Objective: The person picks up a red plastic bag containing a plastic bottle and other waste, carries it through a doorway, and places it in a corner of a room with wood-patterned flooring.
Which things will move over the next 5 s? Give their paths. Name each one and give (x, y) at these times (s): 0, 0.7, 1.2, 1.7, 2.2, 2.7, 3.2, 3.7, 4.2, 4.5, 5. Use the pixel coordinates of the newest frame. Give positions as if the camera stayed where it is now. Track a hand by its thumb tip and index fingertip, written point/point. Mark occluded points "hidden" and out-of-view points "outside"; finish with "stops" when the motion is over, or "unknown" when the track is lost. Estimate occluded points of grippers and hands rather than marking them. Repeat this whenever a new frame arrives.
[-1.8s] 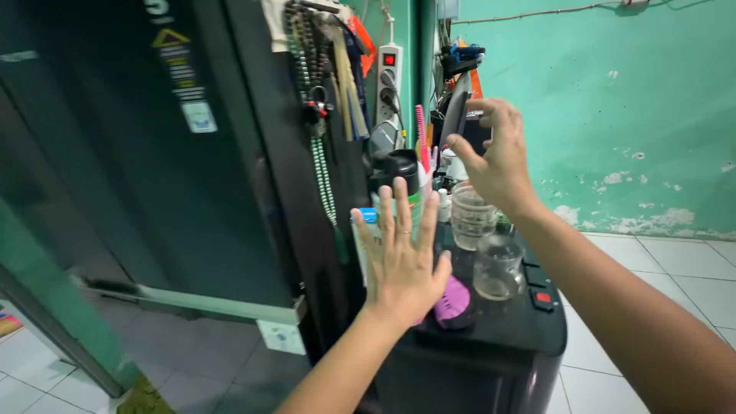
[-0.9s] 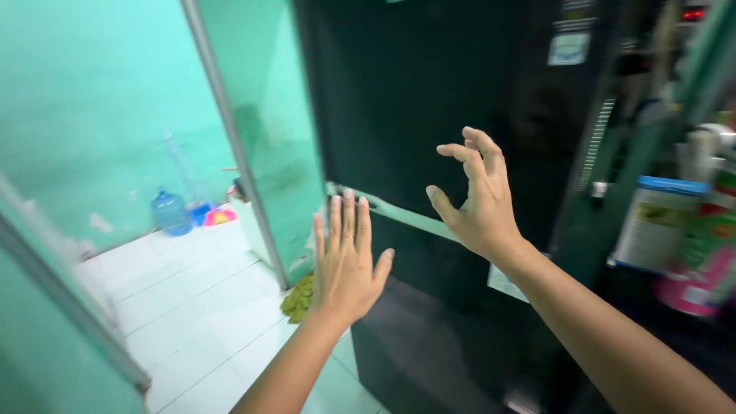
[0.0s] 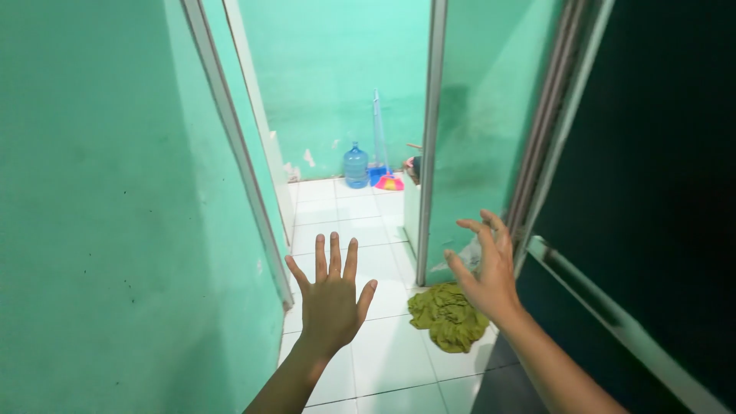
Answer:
left hand: (374, 283)/(351, 241) (340, 205)/(328, 179) (344, 163)/(333, 143) (321, 149)/(313, 134) (321, 139)/(311, 128) (333, 126)/(325, 115) (325, 119)/(319, 109) (332, 114)/(327, 106) (335, 105)/(331, 98) (336, 101)/(332, 93) (345, 101)/(345, 94)
right hand: (449, 256)/(461, 224) (388, 188)/(397, 169) (386, 148)/(390, 134) (359, 137)/(364, 126) (361, 133)/(366, 123) (364, 118)/(369, 109) (357, 112)/(362, 104) (357, 108)/(361, 100) (357, 101)/(360, 95) (356, 98)/(359, 92) (361, 99)/(366, 93)

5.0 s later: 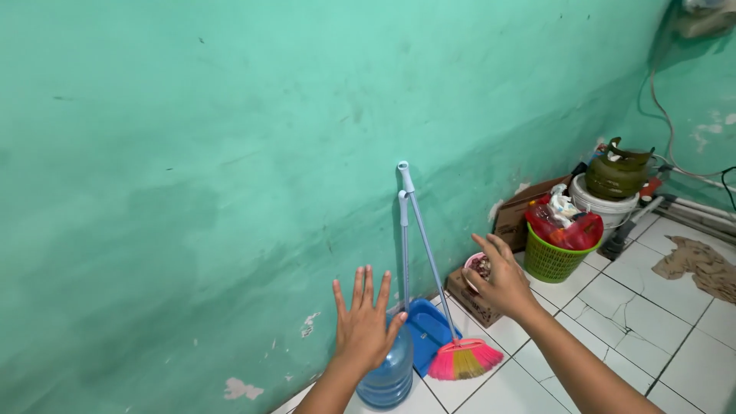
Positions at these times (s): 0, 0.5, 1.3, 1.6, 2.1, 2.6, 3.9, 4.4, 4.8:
broom with blue handle and pink bristles: (436, 278) (436, 278) (434, 265) (449, 272) (506, 305) (541, 357) outside (528, 411) (536, 405)
left hand: (403, 314)/(385, 271) (390, 208)/(383, 177) (350, 177)/(348, 154) (349, 180)/(346, 157) (373, 186)/(370, 155) (476, 227)/(482, 183) (560, 321)/(591, 274) (593, 360)/(605, 338) (575, 317)/(580, 294)
right hand: (467, 274)/(477, 237) (428, 198)/(437, 177) (407, 191)/(414, 188) (427, 192)/(436, 188) (515, 232)/(524, 229) (547, 275)/(559, 271) (584, 348)/(603, 347) (578, 372)/(589, 370) (558, 330)/(575, 326)

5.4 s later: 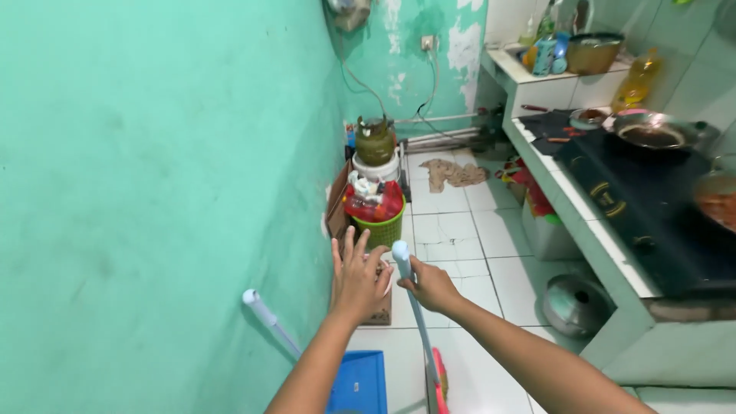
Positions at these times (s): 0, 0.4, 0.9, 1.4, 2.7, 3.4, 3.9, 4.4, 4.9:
broom with blue handle and pink bristles: (423, 334) (354, 321) (319, 329) (314, 333) hidden hidden hidden hidden hidden
left hand: (390, 270)/(383, 248) (290, 283)/(282, 259) (236, 312)/(225, 287) (224, 324)/(212, 297) (417, 192)/(399, 170) (393, 157)/(377, 144) (380, 144)/(365, 135) (371, 159)/(358, 153) (365, 185)/(354, 179)
right hand: (401, 289)/(404, 265) (315, 278)/(318, 267) (262, 292)/(268, 279) (251, 298)/(250, 285) (450, 168)/(447, 149) (427, 135)/(425, 120) (403, 119)/(398, 106) (391, 134)/(386, 123) (386, 160)/(380, 145)

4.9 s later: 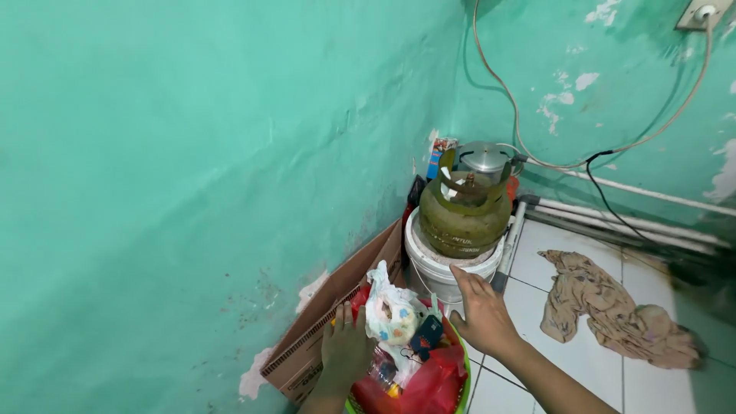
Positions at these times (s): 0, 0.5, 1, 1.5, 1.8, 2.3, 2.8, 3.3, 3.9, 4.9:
red plastic bag of waste with bottle: (408, 362) (404, 372) (401, 367) (418, 369) (419, 378) (417, 382) (417, 380) (424, 380) (426, 389) (428, 387)
left hand: (374, 340)/(360, 306) (359, 317)/(357, 308) (358, 309)/(353, 294) (363, 303)/(361, 301) (356, 293)/(359, 293) (362, 332)/(358, 327) (381, 308)/(385, 308) (412, 353)/(404, 309) (409, 330)/(400, 316) (421, 361)/(425, 318)
right hand: (453, 315)/(453, 262) (420, 365)/(417, 326) (446, 397)/(447, 381) (494, 356)/(487, 346) (442, 350)/(441, 314) (398, 353)/(398, 332) (389, 365)/(385, 362) (474, 375)/(461, 347) (457, 350)/(451, 344) (441, 367)/(434, 363)

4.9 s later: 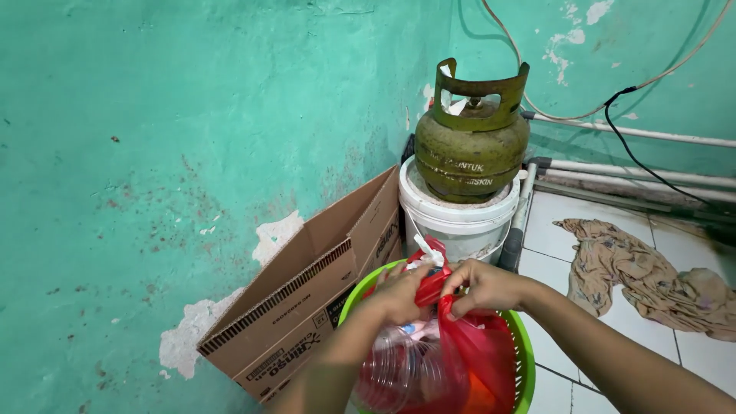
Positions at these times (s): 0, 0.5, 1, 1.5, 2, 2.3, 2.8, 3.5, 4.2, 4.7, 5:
left hand: (426, 319)/(430, 263) (423, 317)/(420, 288) (409, 302)/(406, 299) (419, 306)/(424, 292) (424, 309)/(427, 301) (421, 305)/(419, 309) (413, 326)/(405, 328) (428, 307)/(435, 317) (424, 315)/(424, 290) (438, 311)/(424, 280) (435, 309)/(422, 273)
right hand: (456, 315)/(445, 311) (463, 303)/(444, 290) (428, 297)/(428, 291) (444, 300)/(434, 307) (445, 299)/(435, 302) (447, 305)/(438, 293) (474, 321)/(477, 310) (459, 322)/(458, 314) (439, 320)/(429, 313) (444, 303)/(441, 295) (446, 310)/(434, 296)

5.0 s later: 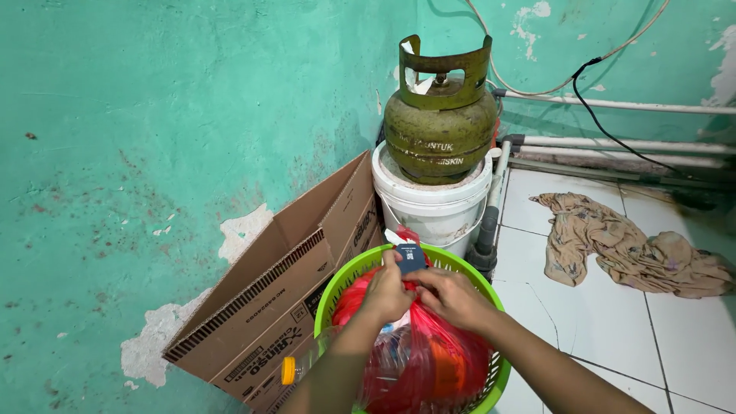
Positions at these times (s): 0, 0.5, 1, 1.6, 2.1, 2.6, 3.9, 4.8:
left hand: (412, 292)/(397, 257) (410, 297)/(397, 261) (410, 304)/(401, 264) (404, 296)/(407, 276) (403, 311)/(413, 293) (414, 315)/(416, 306) (376, 303)/(368, 284) (353, 295)/(361, 292)
right hand: (422, 292)/(409, 279) (417, 299)/(407, 286) (421, 304)/(416, 294) (421, 300)/(420, 291) (425, 296)/(426, 305) (434, 304)/(422, 300) (411, 316)/(417, 300) (412, 269)/(411, 280)

